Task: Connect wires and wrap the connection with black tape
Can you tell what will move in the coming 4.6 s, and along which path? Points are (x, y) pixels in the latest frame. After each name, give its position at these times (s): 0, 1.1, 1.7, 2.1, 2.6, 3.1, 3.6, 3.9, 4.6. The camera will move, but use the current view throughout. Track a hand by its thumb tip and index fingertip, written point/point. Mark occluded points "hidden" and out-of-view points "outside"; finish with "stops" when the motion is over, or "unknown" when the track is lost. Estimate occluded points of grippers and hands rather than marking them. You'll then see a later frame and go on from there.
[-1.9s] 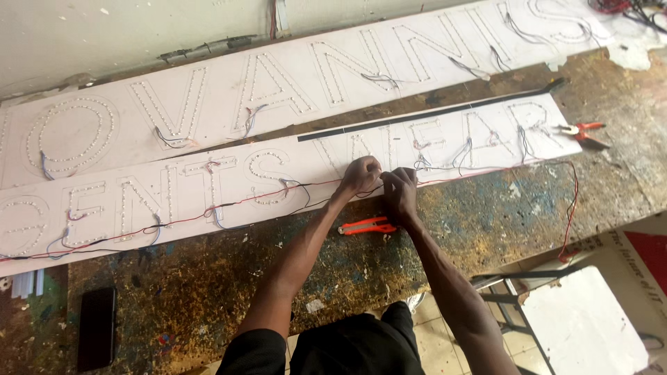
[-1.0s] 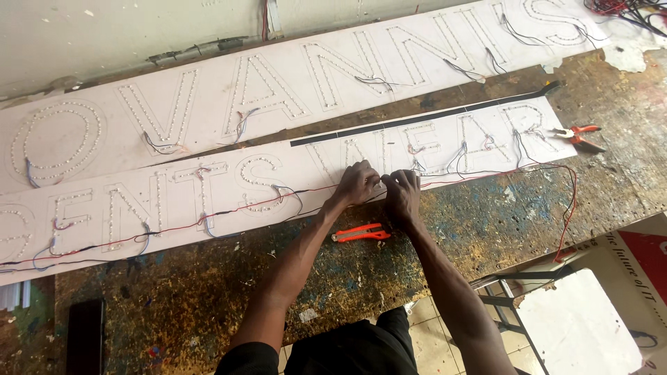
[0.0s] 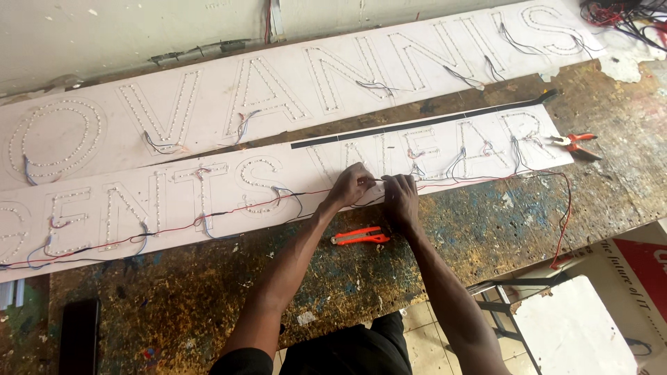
left hand: (375, 183)/(375, 182) (342, 159)/(345, 158) (330, 142)/(333, 139) (330, 141)/(334, 140) stops

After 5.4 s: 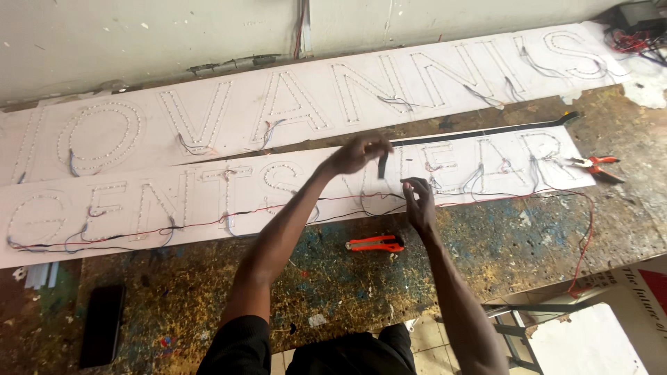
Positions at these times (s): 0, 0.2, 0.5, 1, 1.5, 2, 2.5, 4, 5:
short piece of black tape: (382, 165) (401, 203) (413, 212) (446, 230) (469, 224) (469, 210) (471, 212) (435, 208) (431, 194)
long red and black wires: (391, 195) (391, 197) (404, 200) (427, 208) (441, 199) (446, 193) (447, 191) (435, 190) (430, 187)
left hand: (385, 150)/(391, 153) (406, 181)/(408, 183) (418, 190)/(426, 190) (417, 214)/(421, 205) (425, 202)/(426, 202) (441, 205)/(437, 193) (437, 189)/(434, 191) (432, 188)/(436, 188) (434, 188)/(440, 186)
right hand: (405, 182)/(400, 181) (410, 184)/(397, 181) (418, 194)/(413, 198) (457, 200)/(451, 201) (462, 194)/(458, 197) (462, 181)/(459, 183) (470, 184)/(465, 183) (440, 190)/(435, 191) (436, 188)/(432, 189)

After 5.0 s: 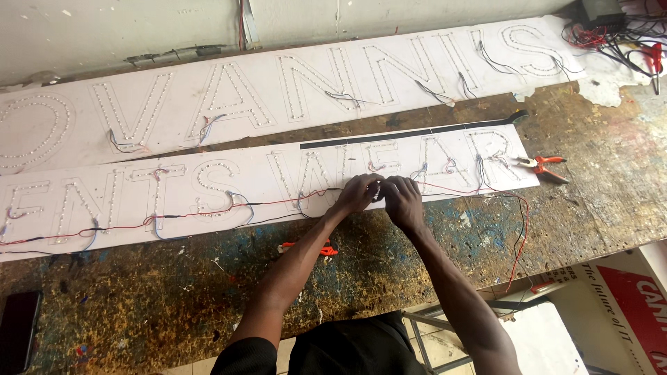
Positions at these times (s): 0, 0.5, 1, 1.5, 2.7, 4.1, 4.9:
short piece of black tape: (379, 192) (382, 184) (387, 183) (386, 179) (387, 187) (391, 185) (393, 174)
long red and black wires: (378, 184) (379, 190) (385, 190) (383, 189) (385, 190) (386, 189) (392, 186)
left hand: (382, 186)/(388, 183) (377, 191)/(379, 195) (384, 191)/(386, 189) (382, 192)/(384, 191) (385, 184)/(394, 190) (389, 191)/(391, 189) (390, 185)/(394, 184)
right hand: (385, 185)/(380, 187) (381, 177)/(378, 178) (385, 179)/(386, 182) (384, 179)/(385, 181) (389, 187)/(386, 191) (393, 177)/(391, 179) (394, 179)/(408, 151)

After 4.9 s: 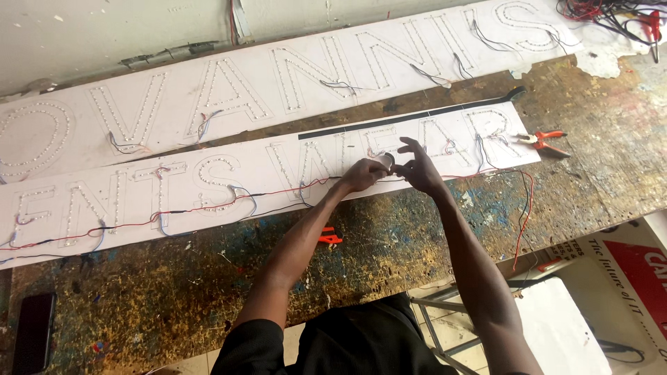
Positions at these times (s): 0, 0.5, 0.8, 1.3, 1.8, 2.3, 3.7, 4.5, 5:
short piece of black tape: (390, 161) (382, 165) (382, 174) stops
left hand: (387, 173)/(391, 172) (383, 169)/(388, 175) (379, 169)/(384, 179) (382, 170)/(387, 174) (383, 174)/(389, 176) (382, 175)/(385, 178) (382, 177)/(389, 177) (380, 181)/(385, 183) (382, 185)/(387, 173)
right hand: (390, 166)/(403, 138) (387, 171)/(381, 161) (379, 181)/(380, 179) (386, 172)/(383, 175) (386, 160)/(383, 166) (388, 157)/(385, 164) (392, 184)/(385, 153) (388, 166)/(384, 168) (385, 168)/(385, 170)

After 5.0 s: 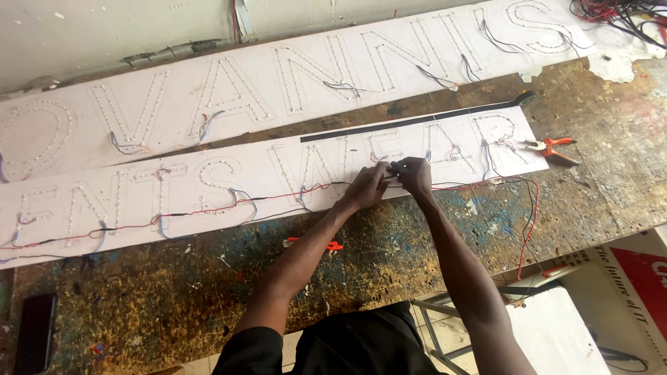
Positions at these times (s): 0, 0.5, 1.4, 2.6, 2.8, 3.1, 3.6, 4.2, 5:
left hand: (389, 181)/(395, 169) (390, 178)/(394, 177) (393, 176)/(401, 179) (393, 178)/(397, 174) (393, 176)/(396, 175) (393, 179)/(392, 177) (387, 176)/(391, 170) (385, 174)/(388, 176) (390, 162)/(388, 170)
right hand: (392, 164)/(392, 166) (399, 158)/(404, 151) (397, 176)/(392, 177) (394, 167)/(395, 168) (397, 164)/(403, 162) (396, 175)/(394, 173) (400, 178)/(392, 177) (393, 178)/(393, 170) (389, 178)/(386, 177)

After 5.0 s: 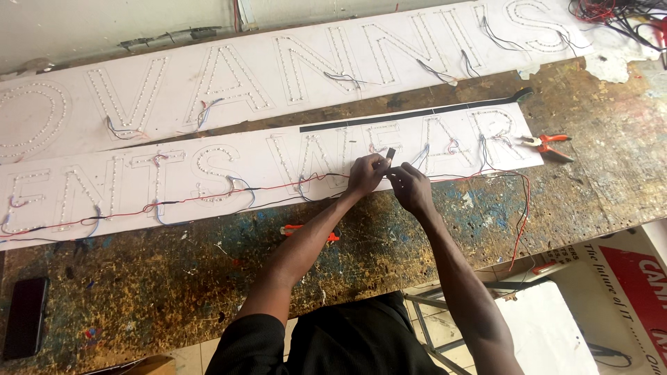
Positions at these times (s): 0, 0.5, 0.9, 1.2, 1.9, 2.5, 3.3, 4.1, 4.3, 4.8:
short piece of black tape: (390, 156) (390, 168) (392, 177) (393, 182) (390, 169) (385, 168) (389, 183) (383, 174) stops
left hand: (391, 159)/(388, 167) (380, 179)/(388, 170) (386, 175)/(394, 169) (393, 177)/(391, 176) (392, 167)/(394, 171) (380, 177)/(391, 155) (386, 180)/(388, 178) (385, 171)/(385, 171) (387, 173)/(385, 173) (382, 166)/(385, 164)

